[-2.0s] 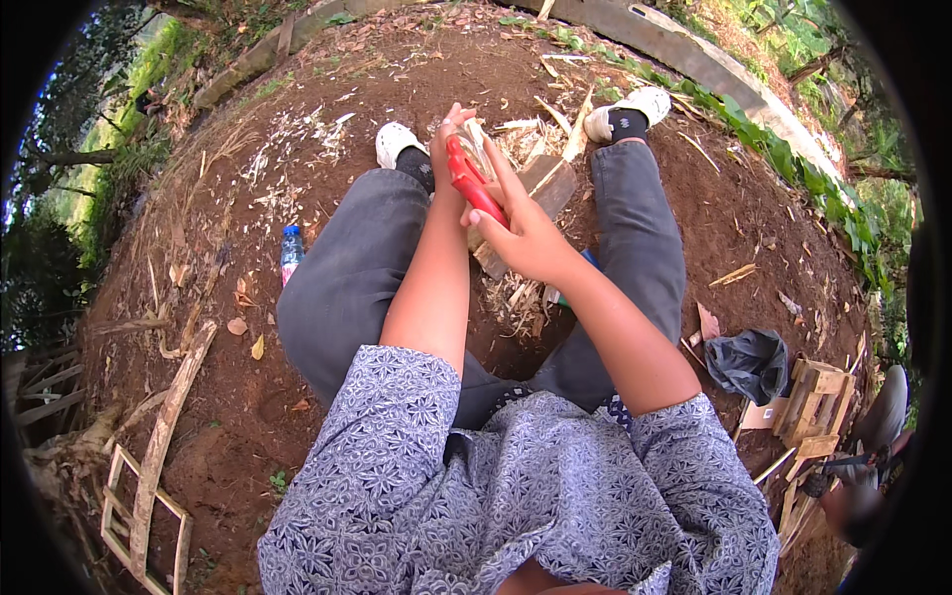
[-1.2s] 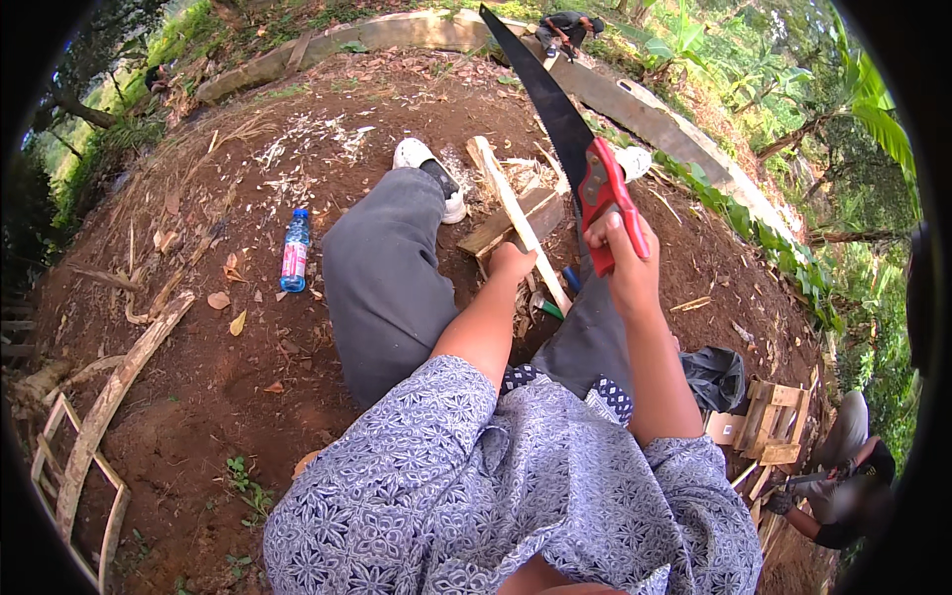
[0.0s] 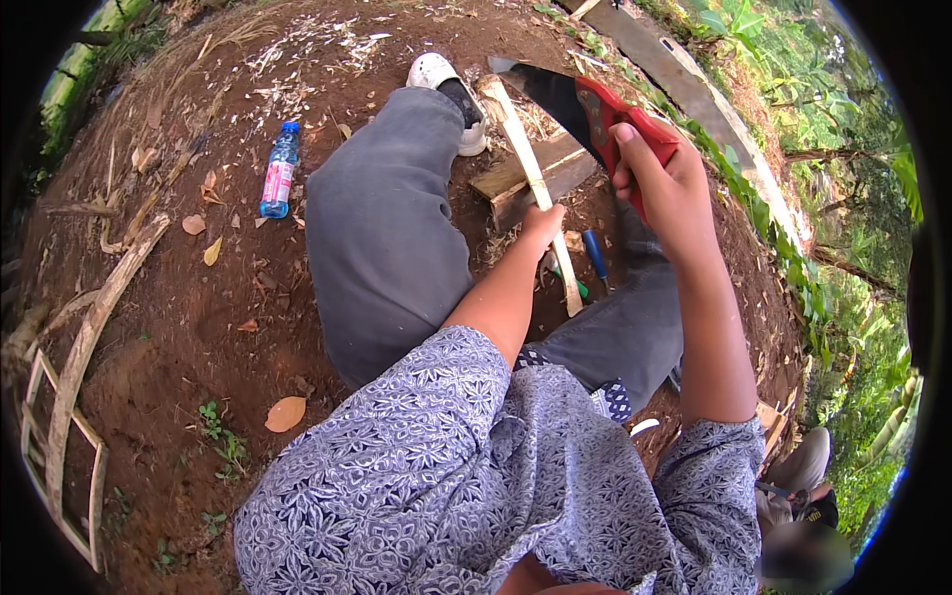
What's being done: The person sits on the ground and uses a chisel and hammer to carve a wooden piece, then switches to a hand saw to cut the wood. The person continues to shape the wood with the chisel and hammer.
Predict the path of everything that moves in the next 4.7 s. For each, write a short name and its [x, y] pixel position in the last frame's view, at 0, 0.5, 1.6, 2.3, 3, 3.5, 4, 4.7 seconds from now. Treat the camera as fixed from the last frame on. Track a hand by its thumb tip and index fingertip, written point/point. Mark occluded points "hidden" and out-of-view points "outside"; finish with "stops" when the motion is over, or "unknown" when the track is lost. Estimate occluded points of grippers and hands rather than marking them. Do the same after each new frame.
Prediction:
red-handled hand saw: [577, 104] [571, 93] [612, 61] [577, 87] [577, 58] [594, 92] [586, 103] [614, 189]
long pale carved wooden stick: [537, 184] [540, 185] [539, 174] [544, 192] [557, 183] stops
left hand: [557, 208]/[555, 221] [562, 210]/[560, 218] [562, 205]/[558, 217] [558, 197]/[546, 211] [521, 20]/[556, 48] [566, 35]/[573, 69] [561, 47]/[570, 77] [622, 129]/[610, 152]
right hand: [617, 128]/[611, 134] [623, 105]/[616, 124] [664, 36]/[651, 36] [594, 58]/[586, 56] [632, 43]/[604, 29] [681, 64]/[653, 47] [660, 78]/[632, 71] [681, 251]/[660, 224]

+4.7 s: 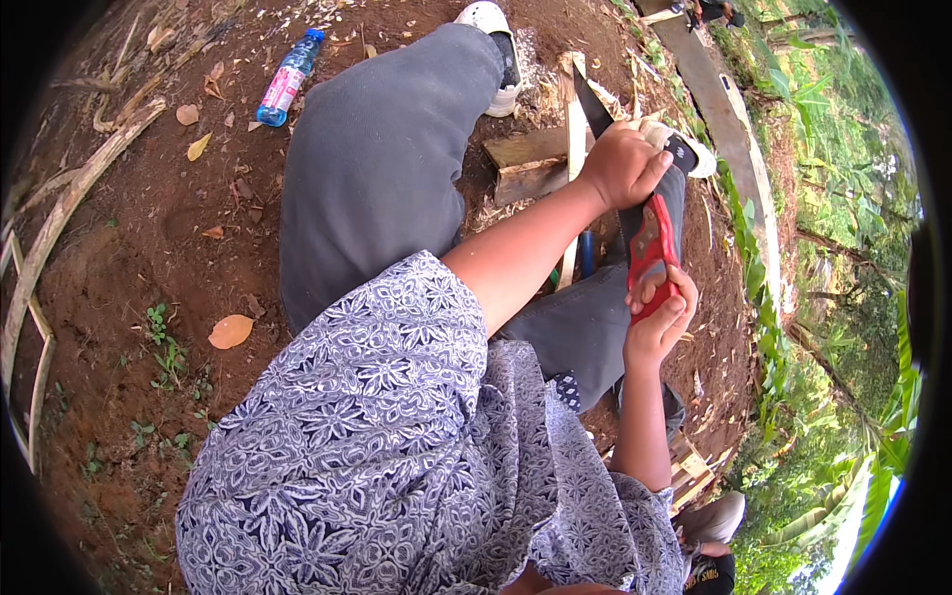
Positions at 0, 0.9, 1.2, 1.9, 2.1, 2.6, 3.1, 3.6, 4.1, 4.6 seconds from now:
red-handled hand saw: [637, 208] [623, 134] [646, 148] [668, 175] [677, 179] [684, 157] [644, 127] [686, 217] [642, 155] [695, 237]
long pale carved wooden stick: [576, 161] [585, 169] [580, 172] [550, 167] [551, 169] [569, 173] stops
left hand: [668, 152]/[644, 168] [603, 163]/[578, 153] [598, 208]/[571, 195] [563, 203]/[552, 207] [570, 205]/[548, 204] [679, 98]/[656, 108] [637, 68]/[610, 94] [690, 146]/[654, 160] [647, 97]/[618, 119] [717, 181]/[681, 195]
right hand: [682, 301]/[670, 262] [683, 190]/[687, 171] [742, 206]/[742, 178] [712, 226]/[712, 207] [715, 227]/[715, 213] [750, 210]/[743, 192] [697, 162]/[692, 152] [734, 288]/[733, 277] [693, 212]/[692, 202] [753, 336]/[754, 324]

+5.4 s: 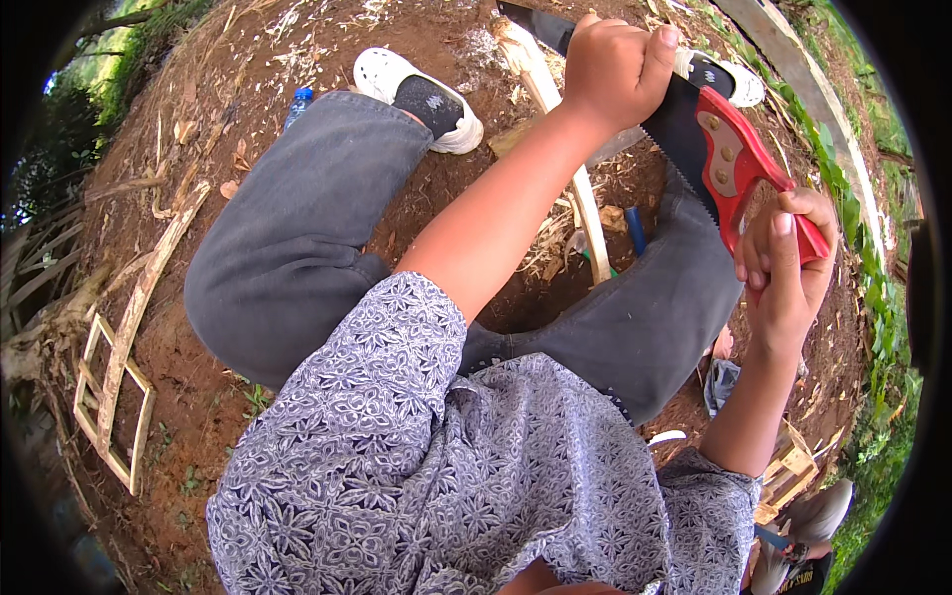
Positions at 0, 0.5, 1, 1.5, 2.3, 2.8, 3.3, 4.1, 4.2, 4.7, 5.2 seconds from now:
red-handled hand saw: [678, 126] [604, 74] [705, 179] [656, 101] [667, 113] [653, 110] [646, 108] [656, 121] [655, 123] [643, 116] [638, 128]
left hand: [672, 40]/[642, 74] [574, 5]/[577, 44] [685, 84]/[660, 118] [631, 13]/[613, 53] [646, 27]/[619, 63] [633, 24]/[611, 58] [628, 22]/[607, 58] [650, 37]/[620, 67] [654, 39]/[623, 69] [641, 35]/[612, 65] [625, 50]/[602, 83]
right hand: [783, 218]/[780, 192] [673, 99]/[663, 89] [792, 290]/[793, 278] [743, 194]/[738, 177] [747, 218]/[742, 200] [731, 202]/[725, 185] [726, 201]/[720, 184] [733, 215]/[729, 198] [734, 216]/[730, 198] [724, 202]/[720, 185] [710, 204]/[705, 190]

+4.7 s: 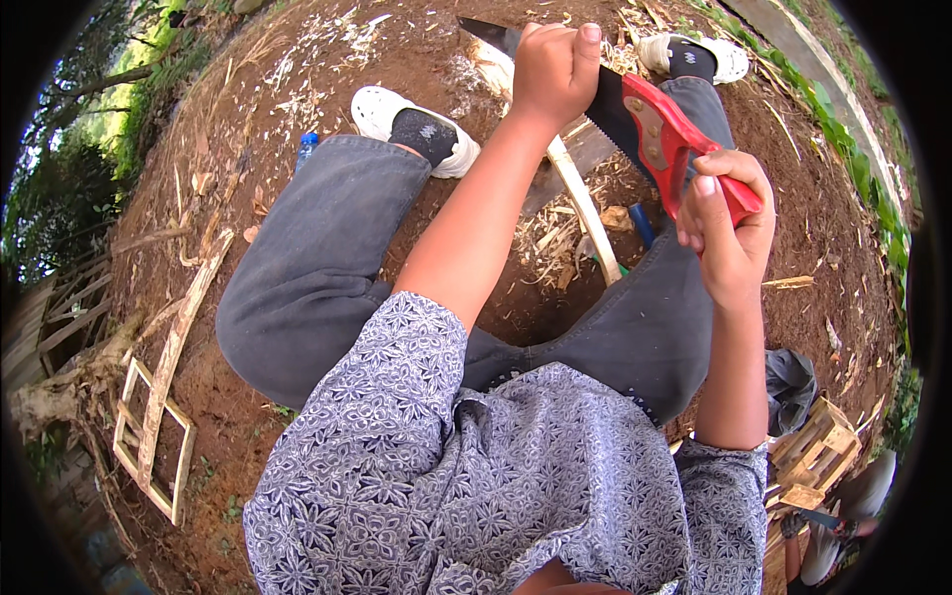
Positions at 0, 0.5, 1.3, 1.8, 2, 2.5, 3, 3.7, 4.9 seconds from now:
red-handled hand saw: [611, 110] [611, 123] [640, 124] [602, 83] [576, 75] [631, 59] [675, 83] [608, 61] [572, 47]
left hand: [596, 30]/[580, 66] [586, 48]/[575, 85] [599, 35]/[603, 73] [547, 2]/[576, 46] [537, 2]/[555, 40] outside/[597, 33] [618, 2]/[625, 49] outside/[577, 42] outside/[563, 17]
right hand: [703, 179]/[696, 163] [691, 184]/[684, 171] [748, 187]/[736, 168] [693, 92]/[676, 73] [626, 67]/[619, 58] [719, 31]/[702, 23] [801, 92]/[779, 71] [691, 42]/[672, 29] [605, 2]/outside

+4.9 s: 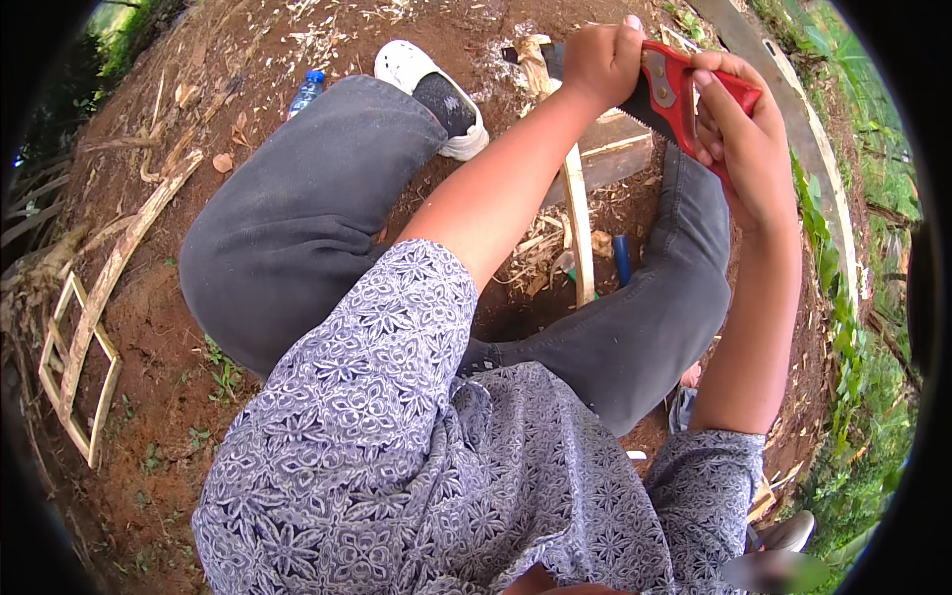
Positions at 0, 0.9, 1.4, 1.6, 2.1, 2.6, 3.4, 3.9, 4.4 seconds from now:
red-handled hand saw: [640, 86] [707, 145] [705, 153] [626, 99] [640, 100] [652, 108] [697, 142] [685, 128] [681, 132]
left hand: [637, 20]/[633, 53] [707, 61]/[693, 94] [706, 74]/[695, 100] [624, 42]/[618, 72] [628, 37]/[624, 62] [647, 42]/[643, 72] [695, 63]/[681, 93] [682, 51]/[677, 77] [679, 57]/[668, 87]
right hand: [701, 71]/[693, 62] [792, 154]/[776, 138] [786, 167]/[774, 147] [679, 99]/[671, 90] [694, 96]/[686, 87] [709, 107]/[700, 94] [770, 145]/[758, 132] [760, 131]/[748, 116] [750, 134]/[741, 122]

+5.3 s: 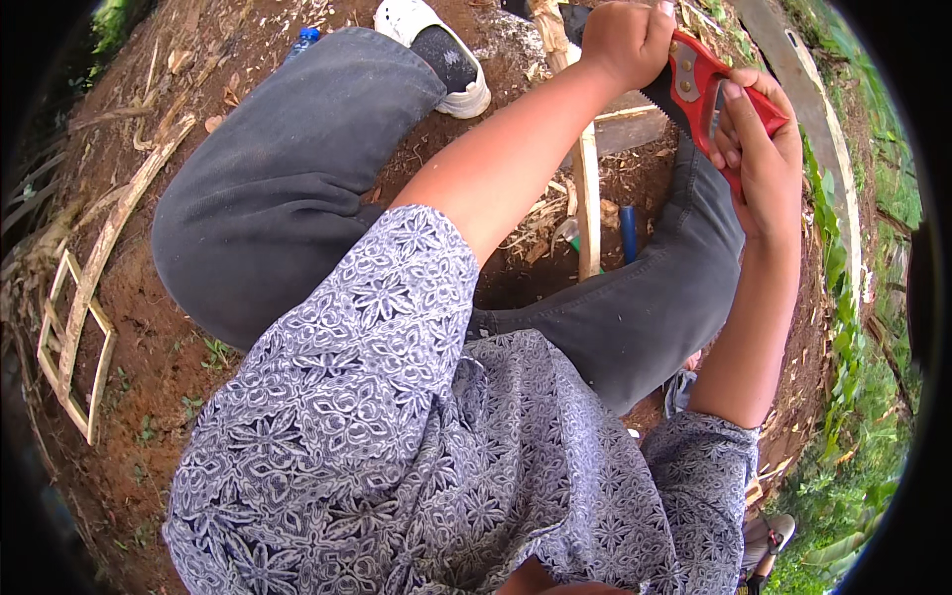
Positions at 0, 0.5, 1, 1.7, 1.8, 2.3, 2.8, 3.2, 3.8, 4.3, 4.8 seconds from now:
red-handled hand saw: [666, 80] [662, 70] [682, 48] [710, 61] [727, 68] [638, 88] [617, 93] [557, 86] [674, 90] [707, 108] [716, 124]
long pale carved wooden stick: [585, 137] [585, 137] [585, 137] [585, 137] [585, 137] [585, 137] [585, 137] [620, 139] [598, 129] [594, 129] [587, 124]
left hand: [674, 10]/[663, 38] outside/[655, 27] outside/[662, 10] outside/[713, 15] outside/[721, 23] [619, 3]/[633, 62] [593, 7]/[624, 67] [624, 122]/[613, 138] [618, 186]/[596, 179] [615, 174]/[586, 172] [608, 171]/[578, 164]
right hand: [732, 87]/[726, 76] [726, 77]/[719, 67] [754, 37]/[740, 25] [812, 52]/[790, 22] [821, 61]/[801, 34] [652, 136]/[648, 122] [622, 151]/[609, 142] [596, 115]/[592, 99] [821, 135]/[805, 83] [810, 160]/[806, 122] [808, 180]/[805, 137]

